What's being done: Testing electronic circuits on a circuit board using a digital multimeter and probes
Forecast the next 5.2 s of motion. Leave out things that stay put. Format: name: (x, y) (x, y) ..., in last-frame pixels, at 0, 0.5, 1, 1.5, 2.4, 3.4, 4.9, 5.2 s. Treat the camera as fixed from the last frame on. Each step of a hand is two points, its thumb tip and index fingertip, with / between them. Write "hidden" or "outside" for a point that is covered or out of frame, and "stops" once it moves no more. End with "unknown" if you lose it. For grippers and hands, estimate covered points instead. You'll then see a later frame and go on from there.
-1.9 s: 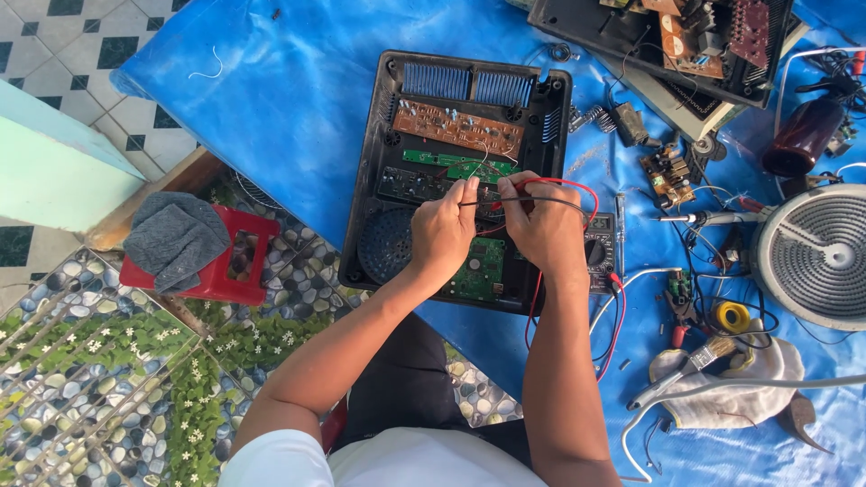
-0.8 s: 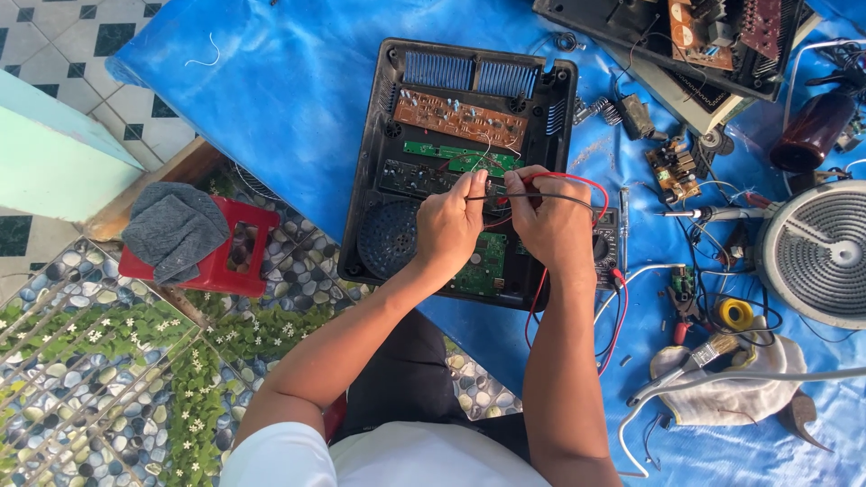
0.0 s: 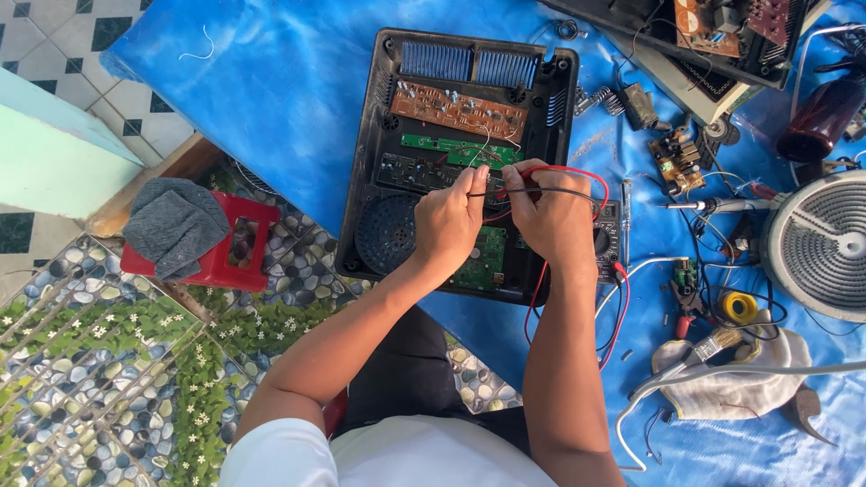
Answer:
red multimeter probe: (514, 187) (514, 188) (516, 187) (517, 185) (508, 173) (492, 181) (483, 179) (482, 181)
black multimeter probe: (478, 193) (478, 193) (478, 194) (481, 193) (446, 178) (451, 178) (431, 172) (434, 174)
left hand: (485, 172)/(475, 193) (483, 172)/(476, 191) (485, 172)/(477, 193) (489, 169)/(480, 194) (445, 152)/(449, 180) (452, 155)/(454, 189) (433, 149)/(440, 180) (436, 154)/(440, 184)
right hand: (505, 168)/(513, 195) (502, 170)/(511, 196) (504, 170)/(511, 194) (507, 169)/(516, 194) (505, 156)/(499, 184) (480, 168)/(488, 196) (472, 167)/(488, 204) (469, 166)/(486, 204)

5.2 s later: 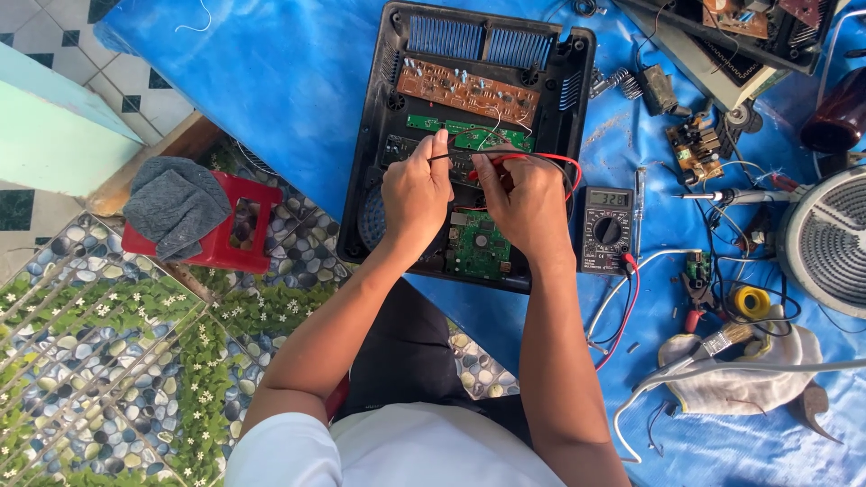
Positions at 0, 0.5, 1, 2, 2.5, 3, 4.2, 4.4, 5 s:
right hand: (477, 149)/(494, 190) (477, 157)/(482, 174) (479, 158)/(481, 168) (477, 157)/(482, 176) (481, 153)/(488, 181) (482, 156)/(484, 181) (485, 155)/(483, 169) (491, 150)/(488, 161) (491, 145)/(488, 152)

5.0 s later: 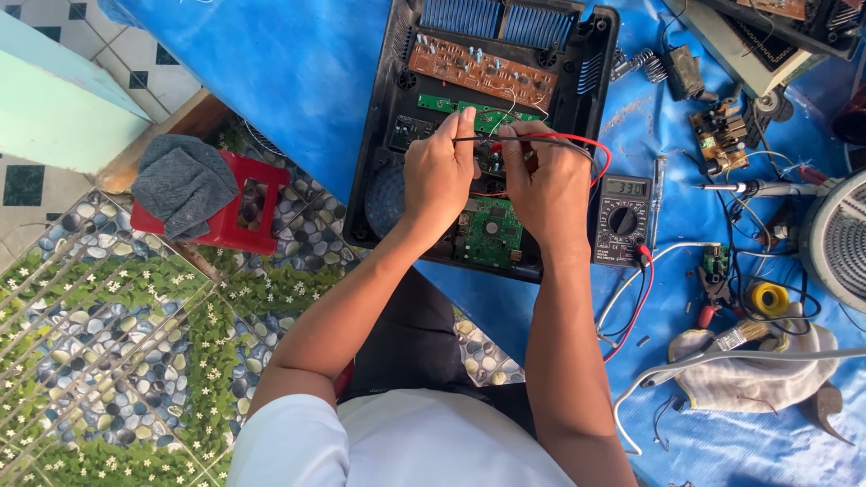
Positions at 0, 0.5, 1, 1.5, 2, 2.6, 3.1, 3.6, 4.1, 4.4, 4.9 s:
red multimeter probe: (511, 142) (511, 143) (510, 142) (508, 133) (463, 90) (398, 159) (476, 153) (487, 359) (526, 7) (455, 17) (428, 27)
black multimeter probe: (464, 139) (462, 139) (460, 138) (424, 93) (391, 58) (357, 24) (390, 112) (325, 137) (337, 58) (351, 40) (378, 39)
left hand: (470, 112)/(475, 148) (470, 111)/(474, 143) (465, 111)/(472, 145) (422, 67)/(439, 90) (383, 33)/(405, 61) outside/(370, 32) (389, 68)/(433, 111) (299, 85)/(356, 134) (313, 4)/(359, 56) outside/(359, 36) outside/(376, 31)
right hand: (507, 128)/(503, 135) (507, 133)/(506, 144) (506, 132)/(503, 143) (504, 129)/(503, 146) (455, 85)/(457, 94) (395, 150)/(397, 171) (472, 140)/(452, 161) (471, 361)/(466, 371) outside/(528, 42) (449, 10)/(453, 29) (417, 22)/(432, 46)

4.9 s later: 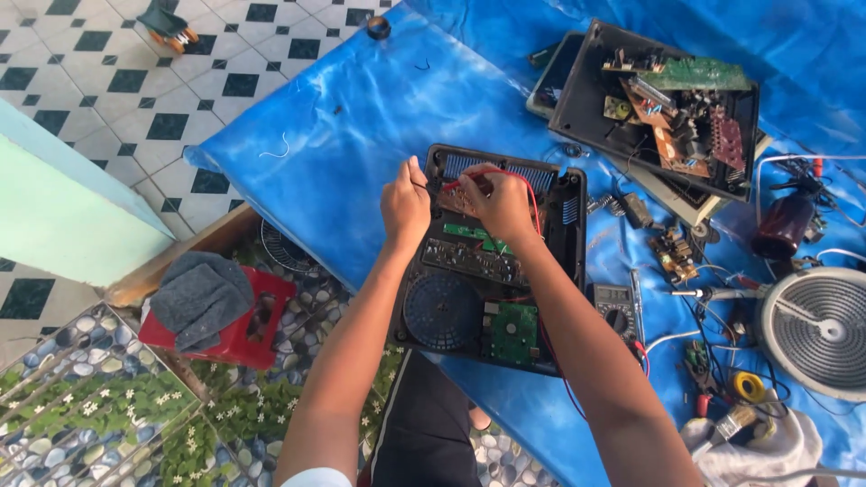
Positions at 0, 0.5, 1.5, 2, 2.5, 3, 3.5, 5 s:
left hand: (413, 159)/(421, 182) (427, 160)/(426, 178) (429, 158)/(428, 175) (426, 158)/(426, 176) (427, 158)/(426, 176) (427, 158)/(426, 176) (427, 159)/(426, 178) (436, 168)/(429, 182)

